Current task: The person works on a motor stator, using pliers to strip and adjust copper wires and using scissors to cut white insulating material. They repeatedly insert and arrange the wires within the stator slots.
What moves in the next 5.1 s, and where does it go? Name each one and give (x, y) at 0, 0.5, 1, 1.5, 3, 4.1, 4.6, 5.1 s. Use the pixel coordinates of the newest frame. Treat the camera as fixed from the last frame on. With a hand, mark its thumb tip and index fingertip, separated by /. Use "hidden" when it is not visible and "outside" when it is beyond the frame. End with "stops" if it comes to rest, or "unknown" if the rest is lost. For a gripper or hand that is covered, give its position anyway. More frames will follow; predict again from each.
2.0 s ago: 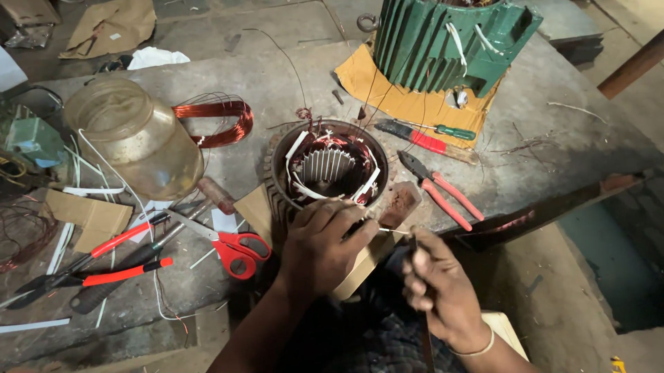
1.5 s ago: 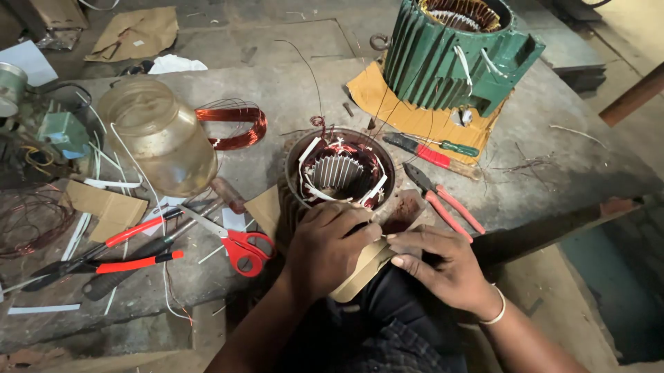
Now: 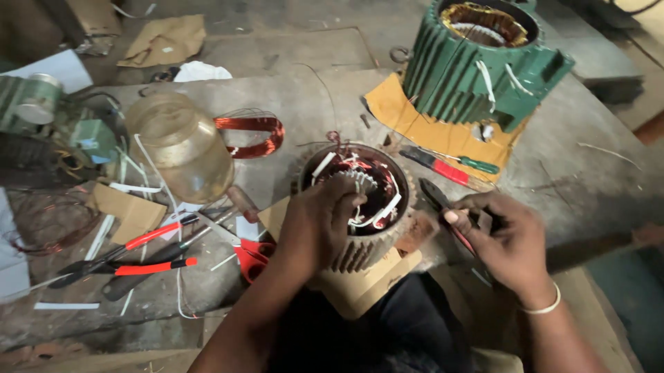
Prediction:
orange-tipped hacksaw blade: (485, 223) (458, 204) (470, 197) (484, 191) (487, 136) (476, 201) (494, 227) (483, 260)
left hand: (354, 197)/(355, 194) (353, 195)/(363, 190) (402, 191)/(408, 187) (406, 198)/(410, 192) (404, 198)/(405, 191) (404, 197)/(405, 196) (410, 195)/(409, 194) (411, 193)/(406, 188)
right hand: (450, 214)/(463, 206) (426, 200)/(427, 195) (470, 200)/(462, 197) (437, 197)/(435, 186) (438, 207)/(426, 194) (421, 218)/(439, 213) (467, 219)/(450, 207) (437, 201)/(422, 193)

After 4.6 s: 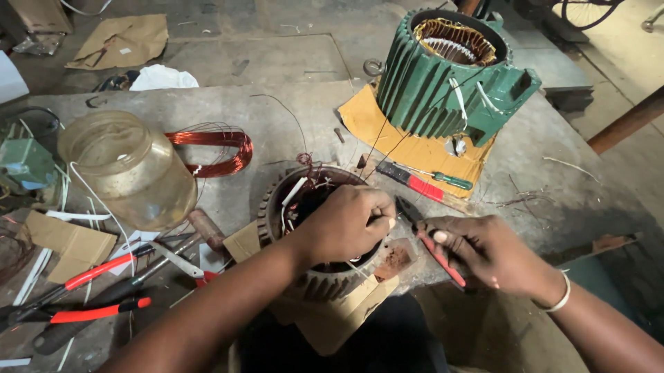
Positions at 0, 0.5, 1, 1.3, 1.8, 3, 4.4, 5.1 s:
orange-tipped hacksaw blade: (472, 249) (463, 286) (460, 284) (472, 284) (465, 274) (482, 214) (406, 145) (483, 154)
thin copper wire lead: (405, 223) (398, 214) (399, 209) (402, 209) (403, 213) (401, 214) hidden hidden
left hand: (389, 219)/(387, 217) (389, 217)/(384, 211) (390, 212)/(387, 204) (391, 208)/(387, 202) (390, 209)/(388, 204) (389, 217)/(389, 212) (367, 214)/(369, 207) (386, 219)/(388, 211)
right hand: (446, 240)/(429, 227) (416, 224)/(400, 213) (416, 214)/(405, 207) (422, 215)/(406, 206) (417, 222)/(409, 205) (453, 233)/(434, 199) (410, 211)/(391, 199) (431, 252)/(427, 232)

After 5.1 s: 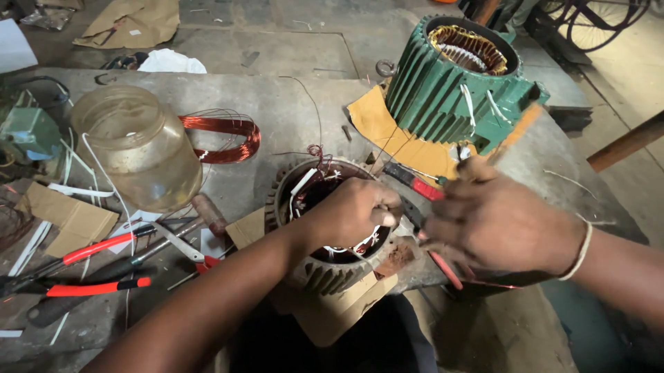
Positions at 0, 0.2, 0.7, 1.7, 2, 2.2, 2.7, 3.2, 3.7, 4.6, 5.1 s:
orange-tipped hacksaw blade: (493, 159) (488, 189) (484, 216) (458, 281) (462, 268) (464, 257) (469, 229) (473, 200) (474, 183) (469, 221) (469, 221)
thin copper wire lead: hidden (404, 226) (406, 228) (403, 208) (405, 214) (399, 215) (404, 216) (395, 221) (396, 221) (398, 198) (395, 211)
left hand: (390, 218)/(392, 210) (392, 217)/(394, 210) (392, 218)/(391, 212) (397, 209)/(395, 201) (396, 210)/(393, 205) (390, 213)/(394, 205) (388, 215)/(390, 209) (392, 217)/(393, 209) (386, 215)/(394, 209) (393, 203)/(392, 201) (364, 213)/(376, 197)
right hand: (435, 251)/(433, 232) (414, 243)/(429, 222) (423, 246)/(432, 241) (418, 218)/(408, 206) (421, 236)/(407, 205) (413, 234)/(403, 208) (437, 235)/(425, 206) (403, 233)/(418, 220) (403, 234)/(414, 219) (452, 253)/(445, 231) (422, 205)/(418, 206)

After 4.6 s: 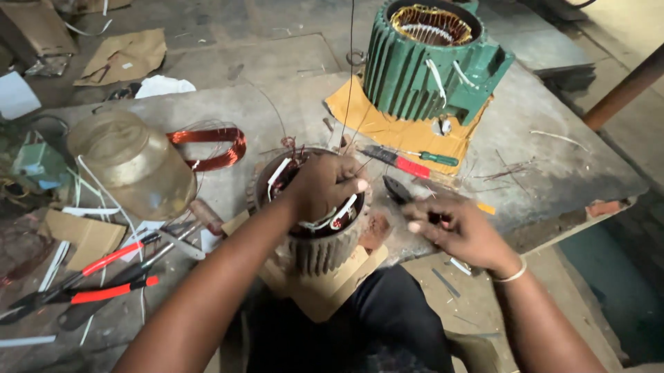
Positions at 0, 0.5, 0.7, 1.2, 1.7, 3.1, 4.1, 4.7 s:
thin copper wire lead: (365, 180) (361, 192) (359, 197) (351, 192) (351, 179) (352, 183) (360, 193) hidden
left hand: (360, 185)/(360, 184) (325, 196)/(337, 181) (337, 215)/(346, 203) (341, 196)/(350, 182) (343, 185)/(349, 174) (341, 187)/(341, 184) (346, 193)/(350, 187) (346, 197)/(349, 189)
right hand: (426, 225)/(417, 206) (386, 183)/(384, 184) (388, 186)/(389, 184) (380, 198)/(371, 191) (358, 167)/(361, 161) (383, 202)/(367, 190) (425, 144)/(415, 151) (340, 158)/(313, 131)

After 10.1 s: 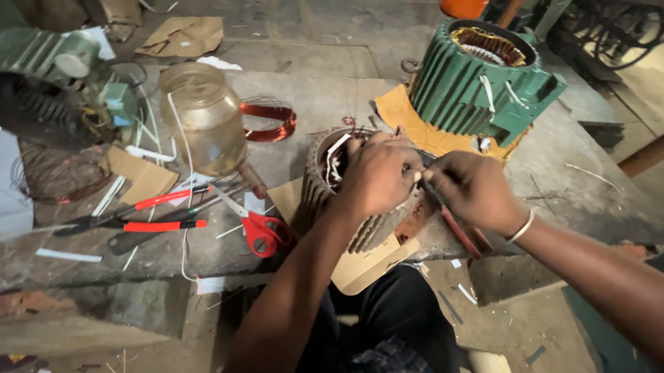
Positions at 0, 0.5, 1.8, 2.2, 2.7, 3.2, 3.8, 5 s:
pliers with pinkish-red handles: (451, 218) (451, 218) (451, 218) (451, 218) (450, 209) (478, 289) (451, 205) (458, 214)
left hand: (407, 177)/(414, 173) (408, 175)/(413, 174) (410, 176)/(415, 172) (408, 178)/(415, 174) (415, 174)/(419, 169) (411, 168)/(413, 166) (414, 169)/(418, 166) (466, 174)/(459, 160)
right hand: (432, 176)/(434, 170) (446, 185)/(440, 173) (445, 178)/(446, 173) (431, 172)/(427, 183) (461, 257)/(466, 221) (481, 323)/(468, 299) (453, 247)/(455, 220) (456, 242)/(462, 216)

